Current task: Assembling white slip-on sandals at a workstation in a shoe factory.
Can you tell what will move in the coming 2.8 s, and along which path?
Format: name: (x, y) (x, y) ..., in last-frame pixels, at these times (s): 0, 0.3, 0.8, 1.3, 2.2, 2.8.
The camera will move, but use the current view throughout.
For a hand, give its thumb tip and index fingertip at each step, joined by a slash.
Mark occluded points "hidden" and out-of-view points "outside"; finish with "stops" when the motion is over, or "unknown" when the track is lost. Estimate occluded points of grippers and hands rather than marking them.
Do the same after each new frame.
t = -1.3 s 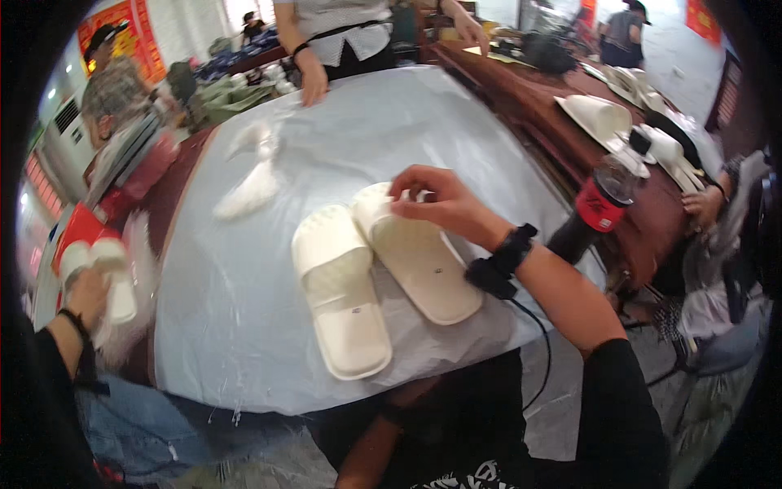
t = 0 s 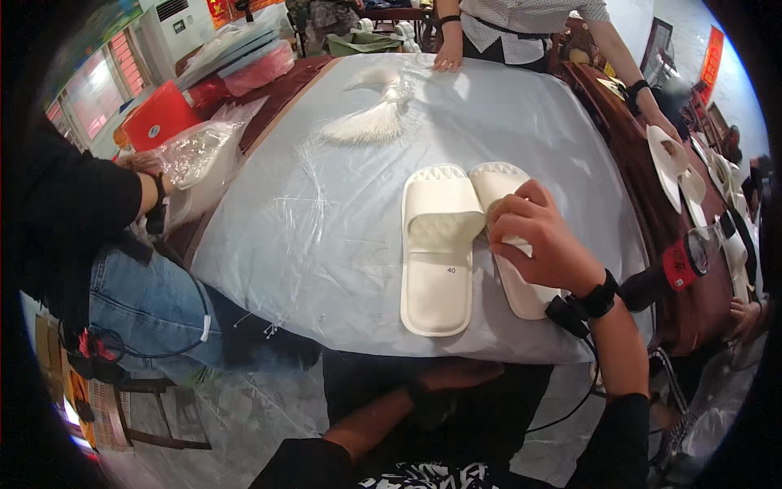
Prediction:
left hand: (502, 371)/(501, 353) (496, 370)/(497, 355) (486, 372)/(485, 358) (482, 368)/(486, 351) (492, 367)/(493, 347) (494, 363)/(500, 341)
right hand: (502, 249)/(506, 246) (521, 201)/(523, 194) (514, 205)/(519, 204) (514, 203)/(519, 198) (534, 189)/(538, 186) (509, 178)/(506, 151)

